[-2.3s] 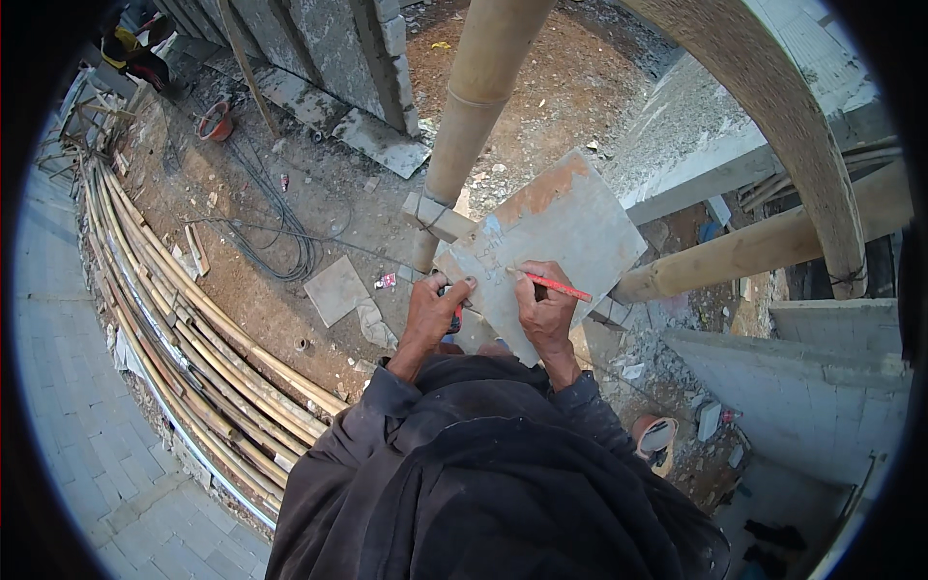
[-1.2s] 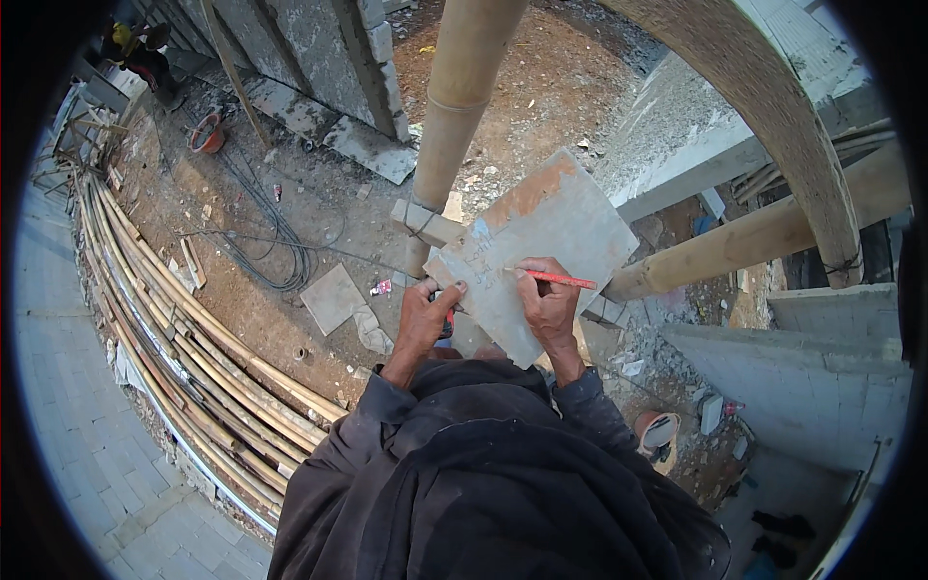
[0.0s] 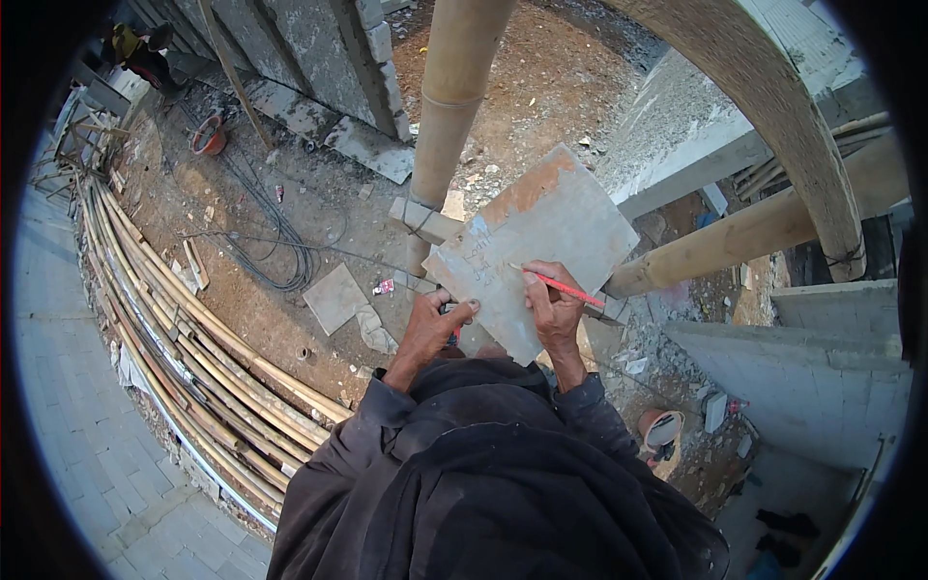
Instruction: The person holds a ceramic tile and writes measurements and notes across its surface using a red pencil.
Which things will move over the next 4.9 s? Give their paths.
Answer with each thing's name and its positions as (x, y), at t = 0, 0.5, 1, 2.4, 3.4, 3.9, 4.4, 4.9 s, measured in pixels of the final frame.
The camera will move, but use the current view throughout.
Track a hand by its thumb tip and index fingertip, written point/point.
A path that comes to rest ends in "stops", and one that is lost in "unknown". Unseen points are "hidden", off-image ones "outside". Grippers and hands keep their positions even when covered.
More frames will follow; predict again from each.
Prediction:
right hand: (530, 275)/(527, 270) (522, 278)/(520, 274) (512, 285)/(512, 282) (521, 281)/(522, 277) (523, 277)/(523, 275) (524, 278)/(522, 274) (518, 277)/(518, 272) (536, 268)/(535, 265)

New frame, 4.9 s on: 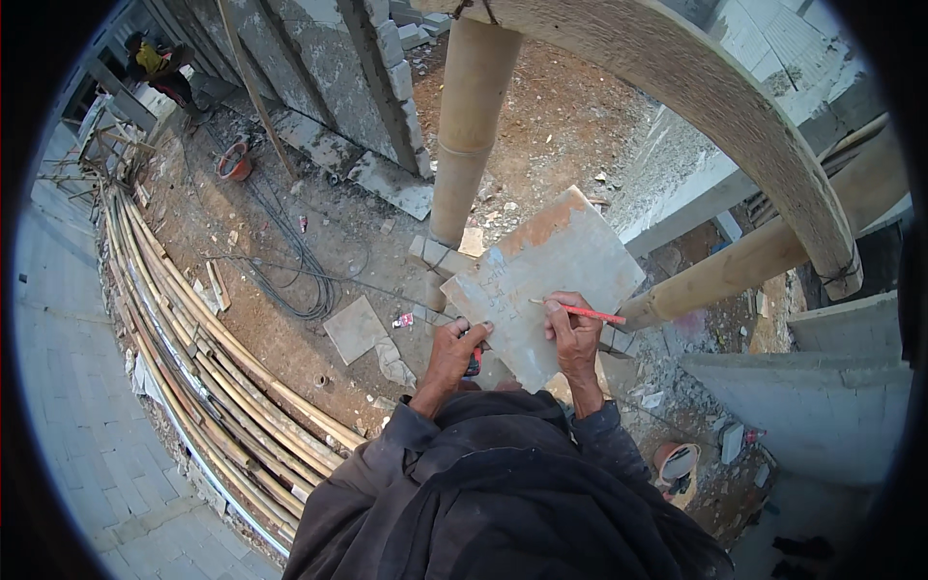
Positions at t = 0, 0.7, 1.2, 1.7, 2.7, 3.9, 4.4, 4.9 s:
red pencil: (581, 310) (558, 301) (566, 294) (573, 294) (570, 297) (560, 322) stops
red and black tape measure: (473, 360) (494, 354) (493, 344) (493, 348) (493, 347) (484, 371) stops
right hand: (550, 305)/(548, 302) (533, 303)/(528, 296) (538, 294)/(534, 289) (543, 293)/(538, 292) (541, 299)/(537, 296) (527, 328)/(527, 323) stops

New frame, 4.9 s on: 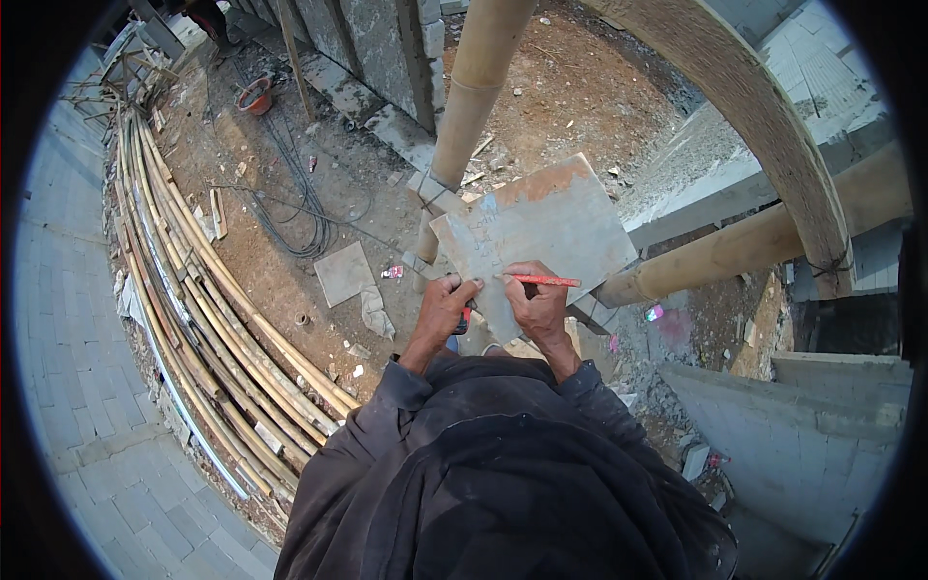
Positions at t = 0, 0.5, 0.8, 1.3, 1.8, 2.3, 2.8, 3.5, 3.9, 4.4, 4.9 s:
red pencil: (539, 280) (539, 280) (549, 279) (545, 278) (545, 278) (545, 277) (551, 278) (553, 274) (558, 272) (584, 265) (581, 267)
right hand: (508, 281)/(509, 276) (510, 280)/(510, 275) (517, 278)/(516, 274) (518, 277)/(516, 273) (518, 277)/(516, 272) (517, 276)/(515, 271) (522, 275)/(521, 269) (526, 270)/(525, 267) (529, 267)/(530, 261) (555, 256)/(551, 253) (553, 254)/(547, 255)

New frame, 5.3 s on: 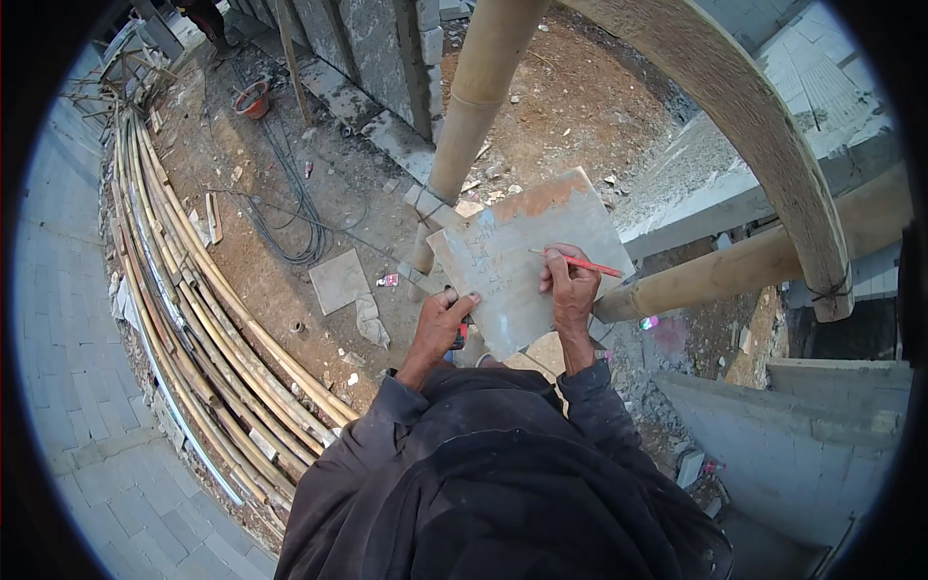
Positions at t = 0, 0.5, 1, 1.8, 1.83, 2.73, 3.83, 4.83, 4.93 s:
red pencil: (579, 262) (549, 248) (551, 249) (547, 252) (548, 251) (562, 250) (556, 259) (561, 258) (569, 259)
right hand: (551, 253)/(546, 251) (520, 248)/(520, 245) (521, 250)/(520, 248) (519, 251)/(517, 247) (518, 252)/(516, 248) (530, 251)/(530, 246) (528, 258)/(527, 253) (534, 255)/(534, 251) (537, 256)/(536, 253)

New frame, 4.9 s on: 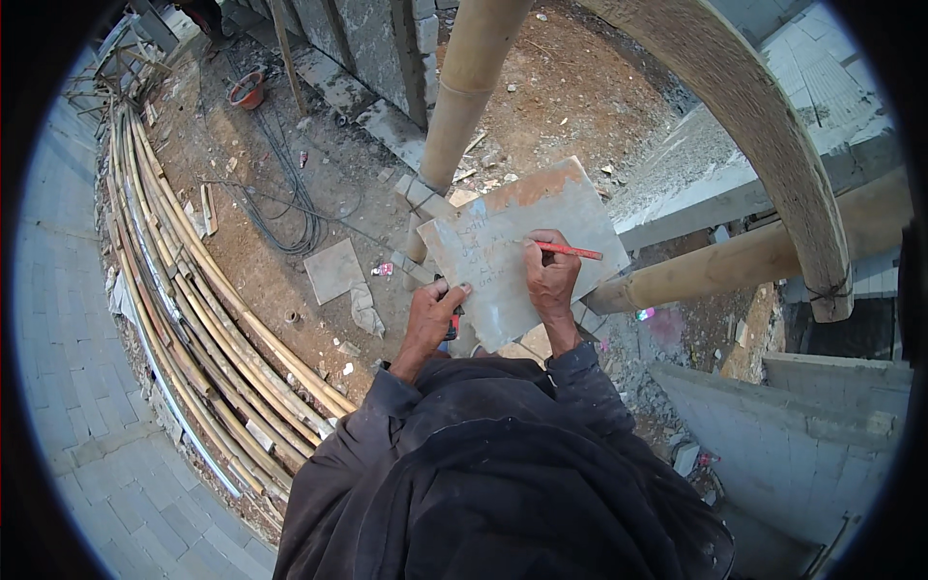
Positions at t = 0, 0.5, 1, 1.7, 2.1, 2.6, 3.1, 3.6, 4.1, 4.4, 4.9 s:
red pencil: (563, 249) (558, 265) (555, 263) (552, 266) (560, 261) (559, 262) (570, 225) (574, 220) (572, 191) stops
right hand: (529, 246)/(529, 243) (525, 262)/(526, 257) (525, 261)/(525, 257) (527, 261)/(526, 257) (529, 256)/(530, 252) (531, 255)/(531, 253) (540, 219)/(538, 217) (539, 216)/(539, 215) (542, 186)/(544, 186) (543, 192)/(543, 190) (543, 197)/(542, 196)

